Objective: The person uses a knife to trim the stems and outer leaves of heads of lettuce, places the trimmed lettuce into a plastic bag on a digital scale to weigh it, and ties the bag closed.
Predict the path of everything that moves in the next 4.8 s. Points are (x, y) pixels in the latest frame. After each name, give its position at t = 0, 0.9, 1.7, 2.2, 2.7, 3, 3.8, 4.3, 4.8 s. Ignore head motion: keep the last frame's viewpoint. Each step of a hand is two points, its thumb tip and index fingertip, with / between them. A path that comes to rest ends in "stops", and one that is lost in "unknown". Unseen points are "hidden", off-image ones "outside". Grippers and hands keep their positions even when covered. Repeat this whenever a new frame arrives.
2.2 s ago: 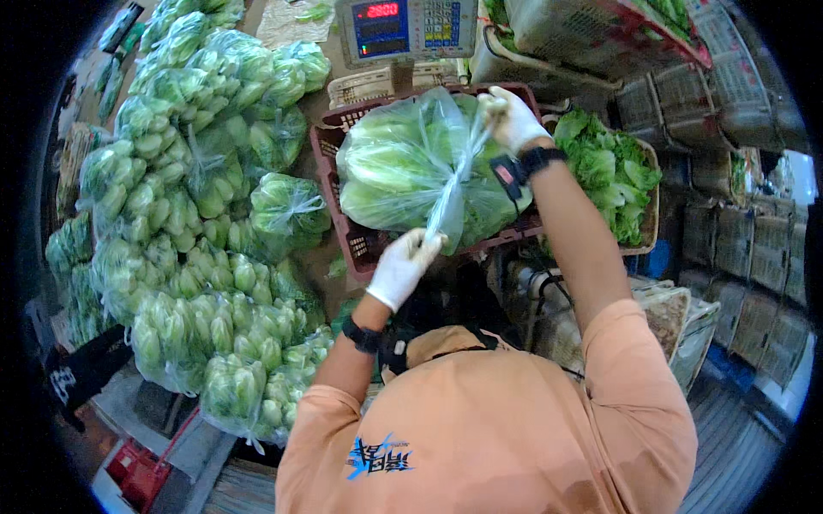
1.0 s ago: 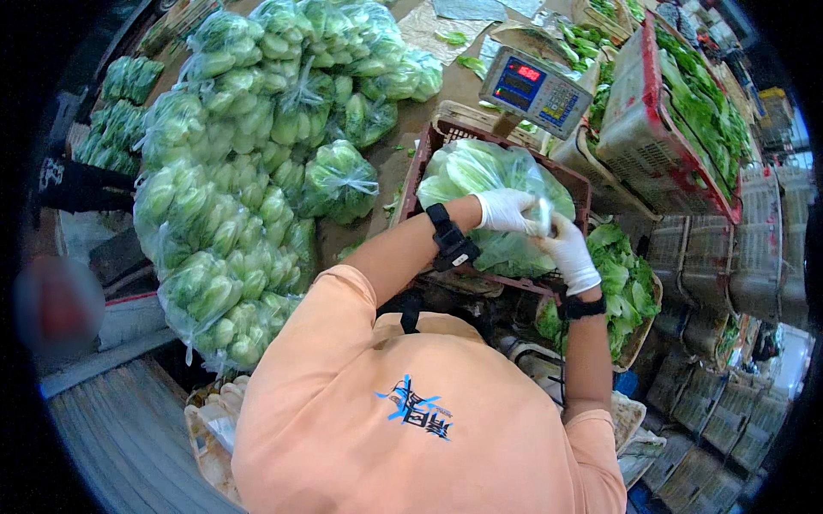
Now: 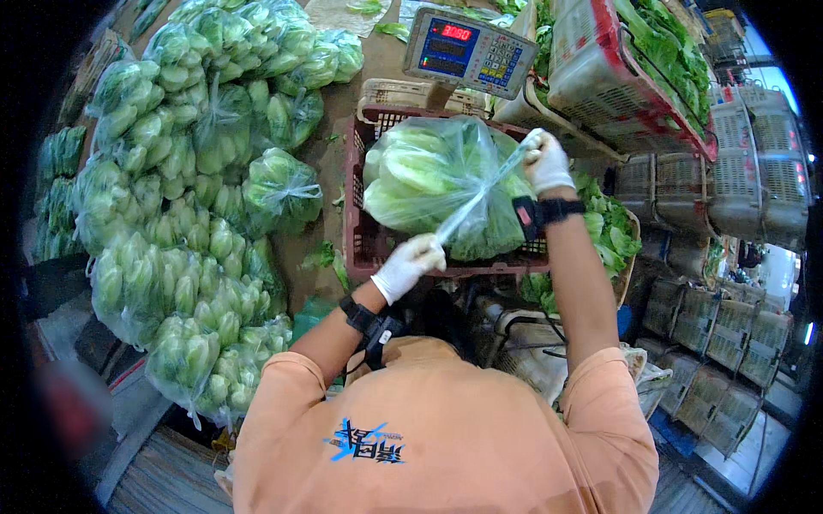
clear bag filled with lettuce: (445, 186) (285, 164) (258, 178) (251, 181) stops
bundle of empty plastic bags: hidden hidden hidden (290, 490) (291, 463) (290, 494) (290, 483) (325, 466) (281, 478)
single clear plastic bag: hidden hidden hidden hidden hidden hidden hidden (307, 458) (272, 341)
left hand: (448, 260)/(445, 263) (132, 157)/(131, 141) (244, 212)/(233, 210) (268, 396)/(264, 390) (297, 495)/(298, 494) outside (329, 487)/(309, 487) (315, 485)/(314, 486) outside
right hand: (539, 133)/(539, 136) (720, 302)/(701, 277) (541, 281)/(542, 276) (479, 243)/(475, 239) (383, 302)/(375, 295) (372, 349)/(361, 343) (302, 477)/(298, 490) (276, 447)/(268, 458) (246, 320)/(261, 311)

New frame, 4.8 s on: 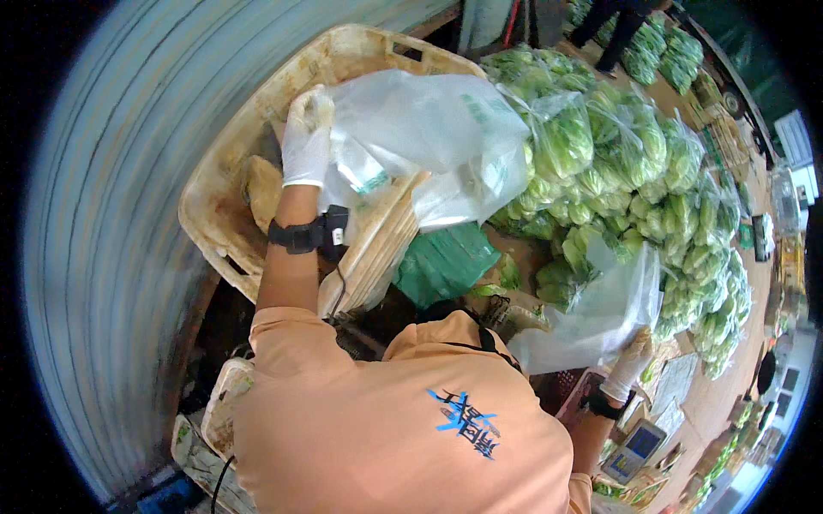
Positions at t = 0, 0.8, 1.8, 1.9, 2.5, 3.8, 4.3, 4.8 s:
bundle of empty plastic bags: (418, 144) (446, 156) (446, 156) (446, 156) (446, 156) hidden hidden hidden
single clear plastic bag: (602, 308) (599, 381) (643, 428) (644, 423) (661, 367) (646, 409) (597, 450) (571, 425)
left hand: (321, 107)/(311, 95) (598, 326)/(595, 329) (646, 385)/(657, 388) (648, 389)/(659, 390) (647, 390)/(650, 371) (664, 361)/(675, 353) (624, 361)/(626, 366) (618, 356)/(612, 356)
right hand: (643, 329)/(632, 330) (579, 421)/(582, 420) (630, 435)/(645, 427) (628, 425)/(641, 416) (658, 404)/(655, 406) (648, 468)/(647, 469) outside (472, 476)/(468, 473)

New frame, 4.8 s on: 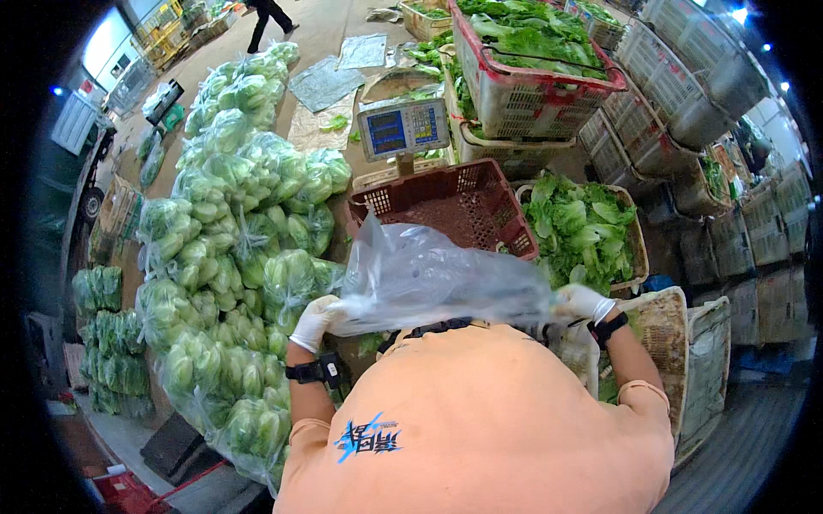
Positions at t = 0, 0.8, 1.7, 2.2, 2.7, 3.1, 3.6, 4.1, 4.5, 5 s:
single clear plastic bag: (437, 276) (447, 209) (430, 229) (428, 221) (430, 215) (426, 216) (446, 228) (439, 218) stops
left hand: (341, 301)/(346, 303) (390, 269)/(398, 270) (345, 252)/(369, 251) (340, 246)/(362, 240) (343, 235)/(365, 227) (349, 239)/(363, 231) (355, 247)/(366, 240) (344, 255)/(332, 248) (343, 225)/(341, 213) (484, 237)/(493, 226)
right hand: (553, 313)/(553, 310) (559, 199)/(555, 196) (444, 238)/(442, 230) (433, 231)/(437, 217) (428, 253)/(430, 245) (387, 250)/(392, 247) (483, 247)/(488, 244) (427, 245)/(420, 233) (600, 337)/(603, 329) (608, 418)/(601, 420)

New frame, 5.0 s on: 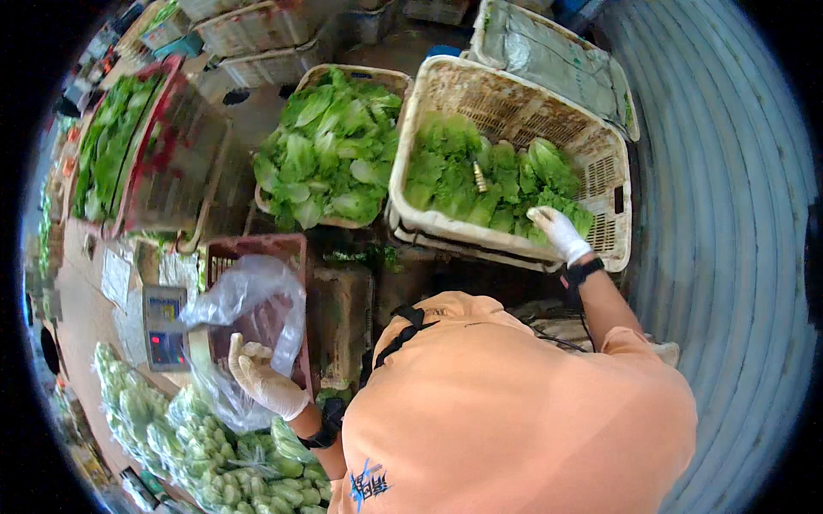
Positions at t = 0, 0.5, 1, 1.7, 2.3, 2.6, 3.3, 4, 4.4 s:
knife: (477, 171) (467, 164) (549, 174) (557, 135) (380, 76) (319, 107) (373, 82) (357, 48) (346, 67)
head of lettuce: (458, 144) (458, 144) (451, 156) (481, 130) (360, 135) (331, 148) (299, 144) (385, 110) (366, 135)
left hand: (240, 360)/(234, 338) (391, 175)/(386, 172) (452, 128)/(445, 128) (483, 119)/(474, 109) (360, 132)/(342, 112) (331, 145)/(312, 124) (279, 154)/(271, 142) (299, 127)/(303, 122) (334, 150)/(354, 133)
right hand: (530, 213)/(530, 215) (468, 184)/(474, 181) (553, 204)/(550, 205) (551, 167)/(549, 170) (411, 95)/(402, 77) (363, 108)/(352, 96) (388, 99)/(392, 91) (368, 96)/(356, 105) (357, 111)/(347, 120)

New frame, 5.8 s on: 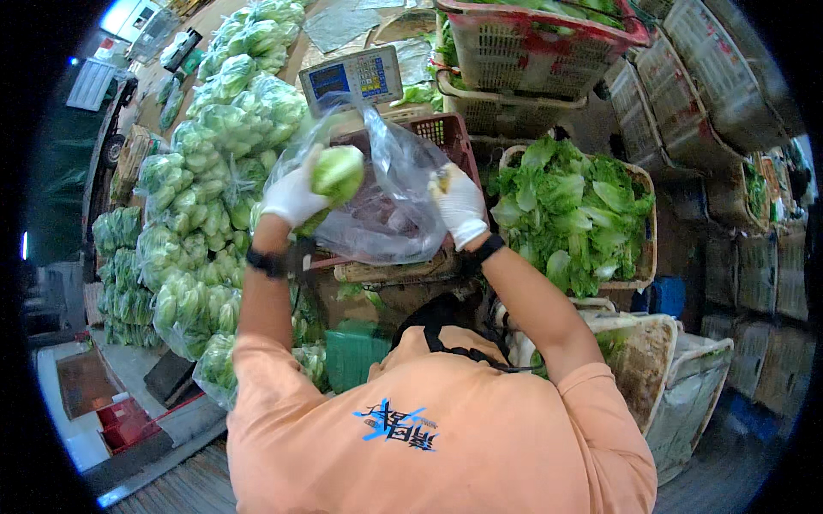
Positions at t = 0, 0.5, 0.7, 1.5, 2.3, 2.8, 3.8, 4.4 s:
knife: (440, 181) (537, 195) (656, 360) (536, 387) (537, 428) (617, 423) (636, 277) (617, 230)
head of lettuce: (331, 182) (412, 170) (405, 167) stops
head of lettuce: hidden hidden hidden (507, 368) (546, 405) (602, 410) (593, 265) (567, 277)
left hand: (327, 197)/(317, 145) (397, 193)/(401, 184) (380, 181)/(379, 172) (573, 377)/(569, 378) (540, 395)/(578, 400) (618, 404)/(621, 385) (607, 277)/(607, 243) (589, 234)/(588, 247)
right hand: (432, 186)/(444, 180) (507, 218)/(513, 215) (631, 346)/(630, 340) (521, 368)/(517, 384) (556, 409)/(540, 411) (601, 427)/(594, 422) (636, 300)/(635, 303) (606, 256)/(612, 252)

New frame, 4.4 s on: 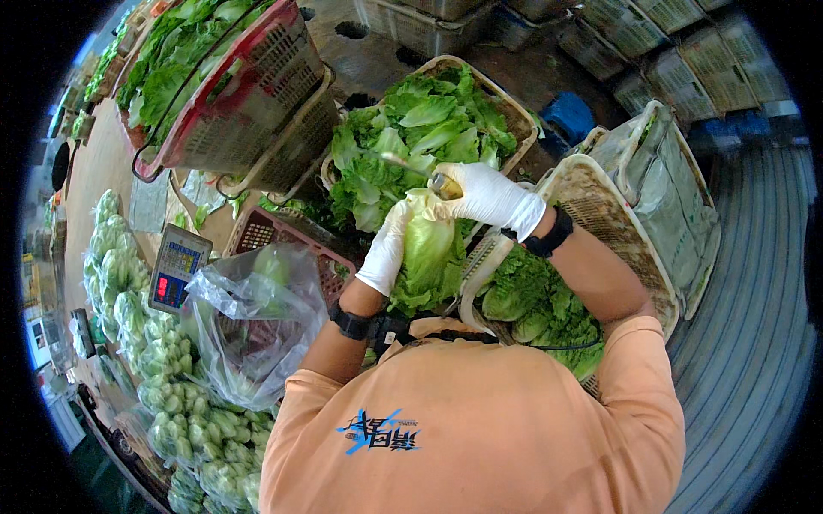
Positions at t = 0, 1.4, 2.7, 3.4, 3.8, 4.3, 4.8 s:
knife: (419, 173) (481, 159) (431, 264) (403, 268) (444, 213) (493, 152) (448, 173)
head of lettuce: (427, 251) (424, 235) (469, 355) (433, 339) (416, 331) (410, 336) (386, 337)
left hand: (402, 204)/(423, 202) (419, 235)/(413, 209) (430, 350)/(454, 315) (382, 286)/(445, 276) (350, 311)/(424, 267) (374, 394)/(390, 280) (387, 389)/(358, 272)
right hand: (430, 209)/(439, 191) (486, 182)/(472, 200) (464, 297)/(471, 290) (440, 278)/(438, 252) (449, 257)/(453, 248) (461, 215)/(454, 213) (456, 202)/(439, 202)

